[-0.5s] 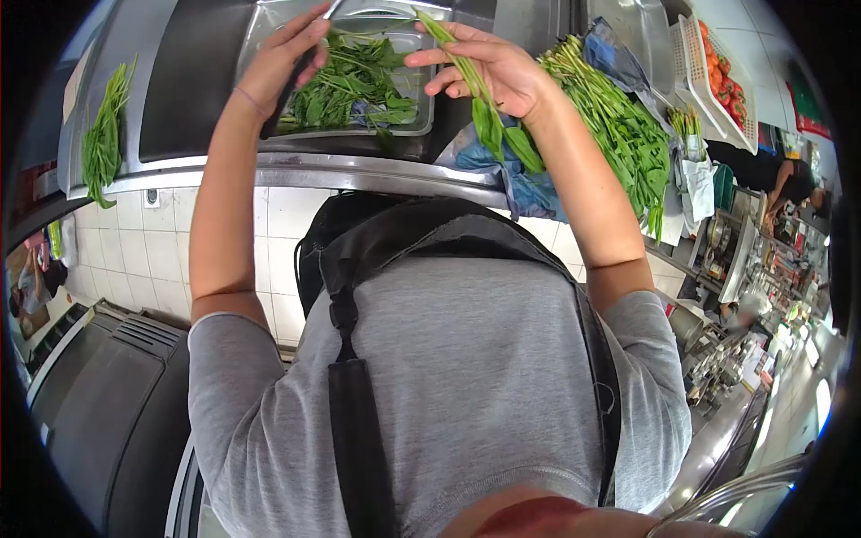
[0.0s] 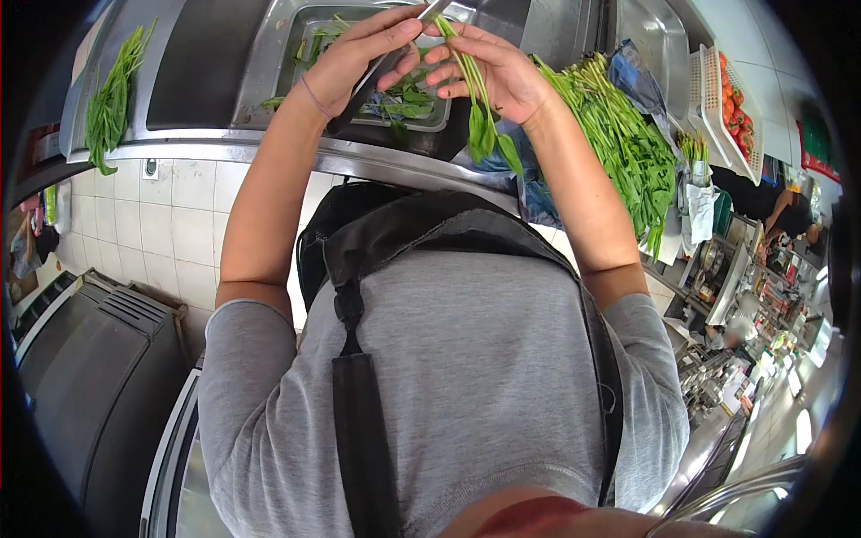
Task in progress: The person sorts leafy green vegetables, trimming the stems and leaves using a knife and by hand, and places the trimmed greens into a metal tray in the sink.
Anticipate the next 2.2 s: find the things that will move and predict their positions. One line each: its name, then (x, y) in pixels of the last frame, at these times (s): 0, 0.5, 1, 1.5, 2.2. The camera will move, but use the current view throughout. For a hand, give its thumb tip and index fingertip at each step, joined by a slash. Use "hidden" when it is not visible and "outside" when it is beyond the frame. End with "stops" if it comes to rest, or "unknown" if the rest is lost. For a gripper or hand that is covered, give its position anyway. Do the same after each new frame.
black-handled knife: (379, 63) (344, 60) (391, 74) (369, 66) (332, 83)
leafy green stalk: (478, 94) (497, 94) (484, 95) (487, 107) (531, 65)
left hand: (420, 22)/(439, 20) (399, 18)/(412, 9) (445, 30)/(460, 12) (415, 16)/outside (362, 39)/(366, 16)
right hand: (455, 36)/(425, 31) (482, 29)/(453, 37) (480, 23)/(457, 41) (481, 27)/(465, 43) (638, 13)/outside

